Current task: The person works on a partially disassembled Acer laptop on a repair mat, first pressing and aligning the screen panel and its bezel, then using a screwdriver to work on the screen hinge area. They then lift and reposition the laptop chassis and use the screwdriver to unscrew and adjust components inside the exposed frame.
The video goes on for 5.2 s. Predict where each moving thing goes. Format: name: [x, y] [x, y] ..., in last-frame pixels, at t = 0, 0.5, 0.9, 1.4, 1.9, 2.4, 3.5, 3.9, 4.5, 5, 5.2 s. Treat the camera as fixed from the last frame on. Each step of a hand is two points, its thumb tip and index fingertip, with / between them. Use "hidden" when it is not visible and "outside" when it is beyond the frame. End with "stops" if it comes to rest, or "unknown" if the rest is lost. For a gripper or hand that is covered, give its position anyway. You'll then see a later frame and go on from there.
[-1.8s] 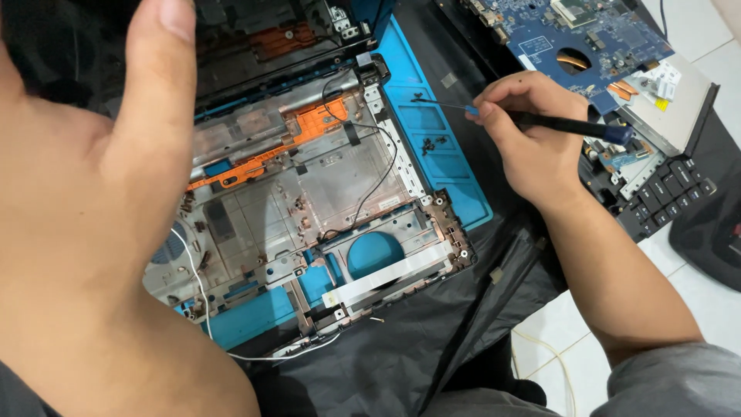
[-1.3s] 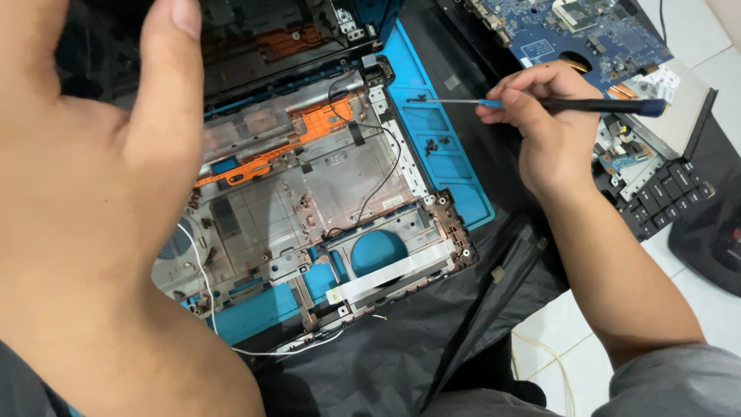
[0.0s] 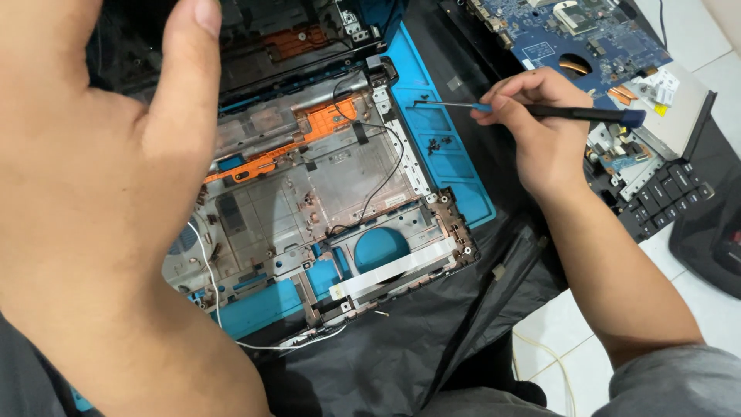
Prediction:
black and blue precision screwdriver: [540, 111] [639, 85] [512, 62] [477, 51] [433, 81] [428, 75] [419, 14] [407, 51] [402, 30] [393, 23] [391, 19]
tiny black screw: [421, 102] [418, 94] [283, 115] [206, 115] [193, 137] [189, 131] [177, 120] [313, 150] hidden hidden hidden
right hand: [498, 97]/[503, 97] [596, 83]/[629, 79] [551, 54]/[553, 45] [517, 40]/[520, 40] [459, 61]/[474, 56] [443, 59]/[464, 52] [504, 14]/outside [440, 5]/outside [403, 39]/[401, 21] [386, 43]/[393, 27] [384, 35]/[410, 18]

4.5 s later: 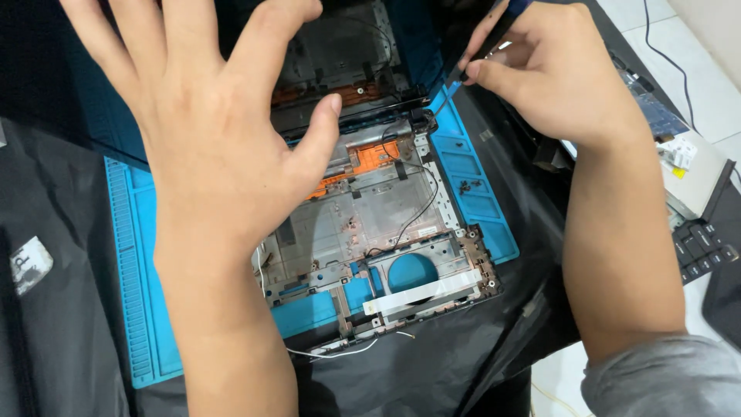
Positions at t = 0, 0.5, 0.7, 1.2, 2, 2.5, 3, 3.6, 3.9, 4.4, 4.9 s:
black and blue precision screwdriver: [475, 63] [468, 57] [465, 54] [465, 50] [485, 51] [479, 39] [466, 59] [464, 57] [462, 55] [464, 55] [447, 66]
left hand: [310, 123]/[298, 27] [313, 118]/[302, 23] [308, 118]/[300, 21] [313, 114]/[300, 16] [308, 111]/[290, 17] [306, 110]/[289, 28] [305, 115]/[285, 37] [308, 115]/[286, 34] [309, 112]/[291, 27] [308, 113]/[290, 38] [294, 111]/[280, 39]
right hand: [474, 69]/[475, 56] [460, 72]/[468, 60] [457, 67]/[481, 54] [453, 60]/[509, 7] [501, 52]/[507, 32] [479, 48]/[498, 17] [469, 41]/[501, 19] [497, 41]/[503, 34] [495, 39]/[488, 25] [481, 20]/[496, 20] [451, 38]/[455, 16]

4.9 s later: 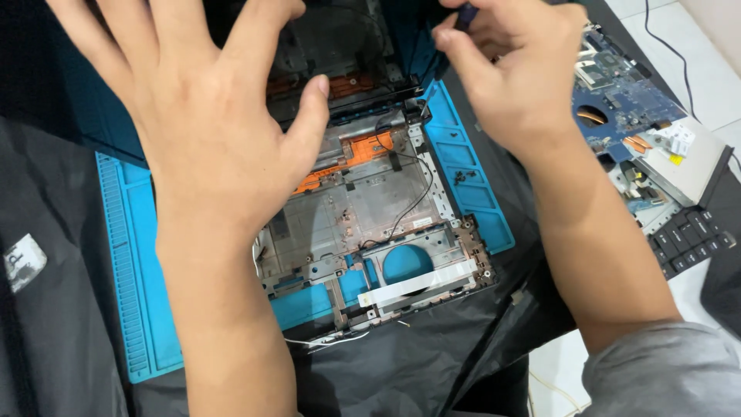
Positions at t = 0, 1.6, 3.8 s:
black and blue precision screwdriver: [442, 58] [501, 66] [523, 64]
left hand: [289, 106]/[273, 34] [356, 110]/[358, 79] [415, 180]/[408, 168]
right hand: [446, 29]/[449, 6] [538, 31]/[530, 32] [730, 45]/[694, 48]

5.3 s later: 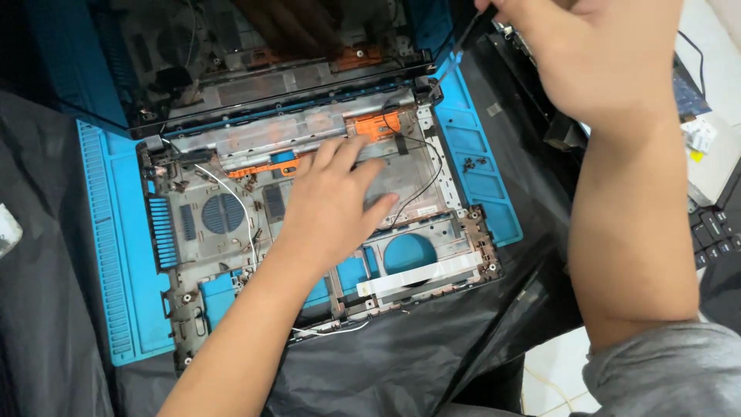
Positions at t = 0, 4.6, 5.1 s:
black and blue precision screwdriver: [463, 41] [451, 29] [451, 29]
right hand: [519, 7]/[501, 3] outside/[512, 3] outside/[496, 3]

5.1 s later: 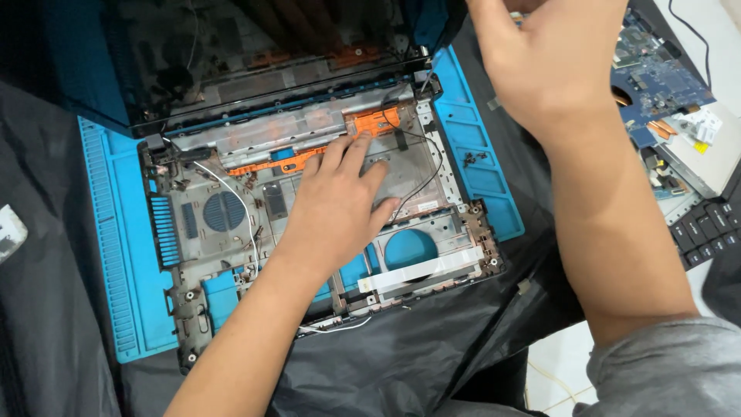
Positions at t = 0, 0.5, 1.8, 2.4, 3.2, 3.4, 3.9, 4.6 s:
black and blue precision screwdriver: [447, 35] [454, 32] [520, 31] [519, 145] [520, 113] stops
thin black antenna wire: [441, 162] [441, 162] [441, 162] [420, 160] [410, 153] [402, 173] [431, 157] [361, 258]
left hand: [394, 204]/[380, 169] [395, 205]/[381, 169] [393, 198]/[386, 169] [383, 202]/[394, 177] [364, 166]/[381, 163] [395, 202]/[378, 201] [407, 173]/[389, 157] [414, 137]/[416, 117]
right hand: outside/[491, 9] outside [565, 44]/[569, 11] [531, 197]/[516, 192] [512, 171]/[500, 157] [429, 137]/[390, 100] [438, 135]/[432, 128] [509, 167]/[518, 151]

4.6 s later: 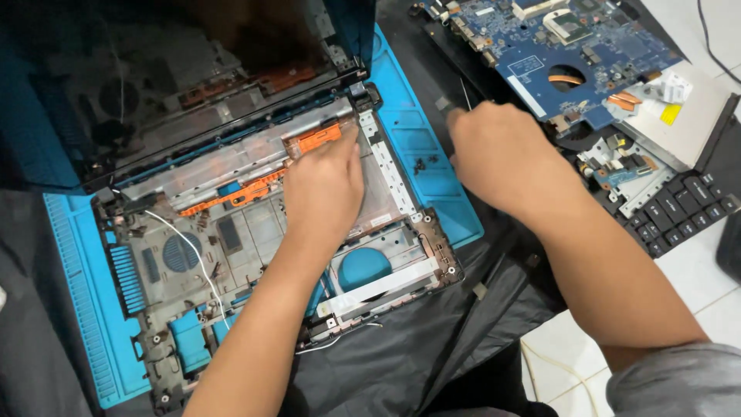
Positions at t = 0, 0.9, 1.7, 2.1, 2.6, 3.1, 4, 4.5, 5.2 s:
thin black antenna wire: [332, 278] [343, 276] [358, 262] [354, 264] [355, 260] [347, 259] [351, 266] [356, 262] [361, 261]
left hand: [357, 148]/[355, 129] [361, 160]/[358, 130] [363, 157]/[358, 132] [368, 166]/[365, 136] [362, 165]/[361, 137] [364, 167]/[363, 138] [361, 169]/[348, 140] [364, 169]/[350, 144] [363, 169]/[350, 148]
right hand: [461, 155]/[467, 136] [411, 141]/[402, 119] [390, 149]/[359, 107] [376, 148]/[353, 97] [383, 122]/[353, 89] [376, 106]/[360, 91] [378, 138]/[356, 126] [358, 120]/[370, 114] [353, 112]/[364, 109]

